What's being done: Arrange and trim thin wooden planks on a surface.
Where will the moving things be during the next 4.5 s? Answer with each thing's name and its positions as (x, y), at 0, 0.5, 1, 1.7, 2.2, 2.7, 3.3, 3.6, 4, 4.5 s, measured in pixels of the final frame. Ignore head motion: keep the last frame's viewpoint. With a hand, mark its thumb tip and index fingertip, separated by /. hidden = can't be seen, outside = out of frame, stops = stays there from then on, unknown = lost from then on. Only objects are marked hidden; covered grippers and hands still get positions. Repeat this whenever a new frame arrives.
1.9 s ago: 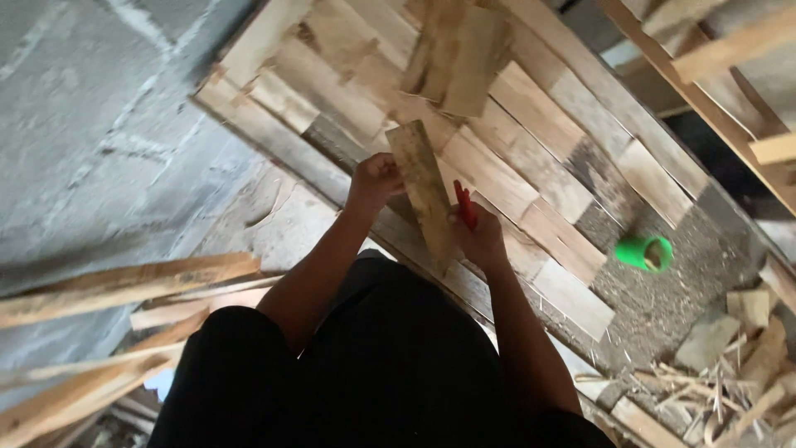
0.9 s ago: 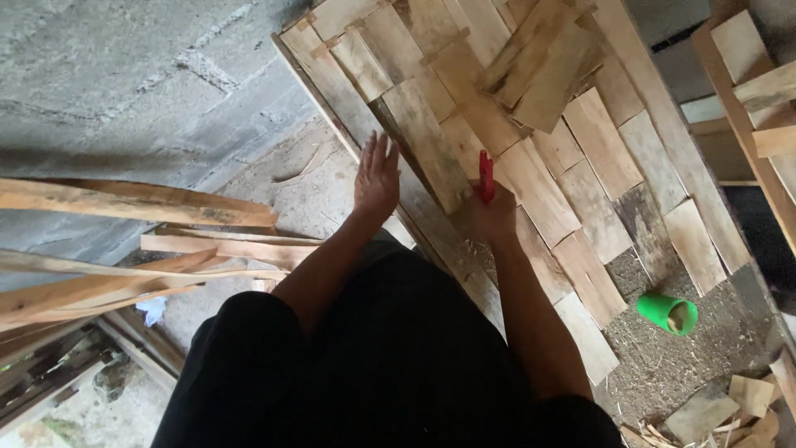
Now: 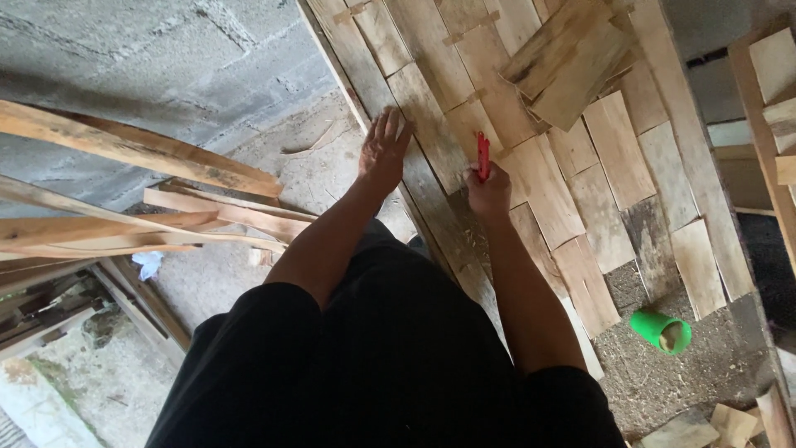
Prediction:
thin weathered wooden plank: (428, 127) (425, 129) (425, 131) (424, 131) (425, 133) (423, 134) (413, 134) (400, 136) (396, 141) (404, 146)
red utility knife: (483, 161) (474, 165) (470, 168) (471, 167) (475, 168) (475, 165) (510, 184) (505, 193) (503, 178) (500, 138)
left hand: (392, 148)/(411, 119) (390, 150)/(411, 124) (392, 153)/(409, 123) (391, 155)/(408, 125) (394, 157)/(409, 126) (396, 157)/(408, 124) (404, 152)/(393, 130) (411, 160)/(385, 129) (405, 166)/(386, 113) (410, 169)/(395, 116)
right hand: (467, 172)/(474, 168) (466, 172)/(473, 170) (463, 176)/(472, 175) (460, 178)/(470, 176) (464, 178)/(473, 177) (464, 177)/(472, 174) (504, 188)/(497, 189) (506, 192)/(502, 191) (510, 173)/(527, 162) (523, 158)/(522, 152)

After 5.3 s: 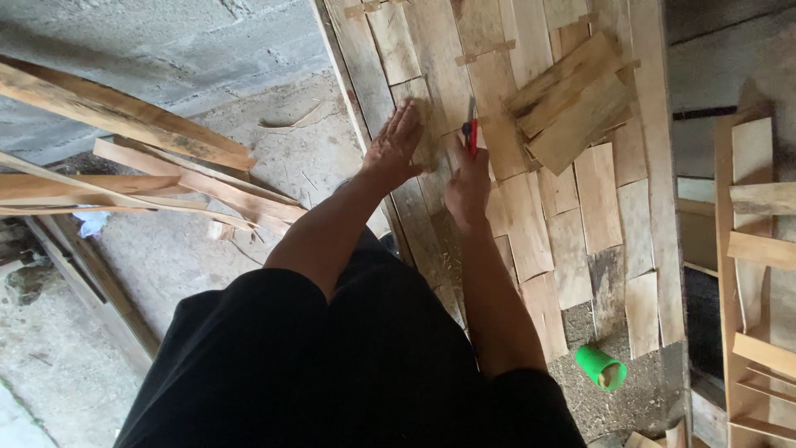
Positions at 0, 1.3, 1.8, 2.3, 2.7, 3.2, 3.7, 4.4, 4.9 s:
red utility knife: (473, 139) (464, 159) (463, 161) (463, 157) (476, 168) (468, 174) (467, 178) stops
left hand: (426, 171)/(423, 118) (430, 172)/(425, 115) (431, 175)/(423, 117) (429, 171)/(425, 116) (428, 165)/(423, 111) (430, 169)/(420, 109) (433, 163)/(421, 109) (421, 152)/(414, 107) (423, 154)/(413, 111)
right hand: (462, 164)/(460, 131) (425, 194)/(456, 158) (427, 197)/(457, 160) (428, 195)/(456, 160) (448, 200)/(464, 170) (445, 205)/(459, 173) (446, 207)/(458, 177) stops

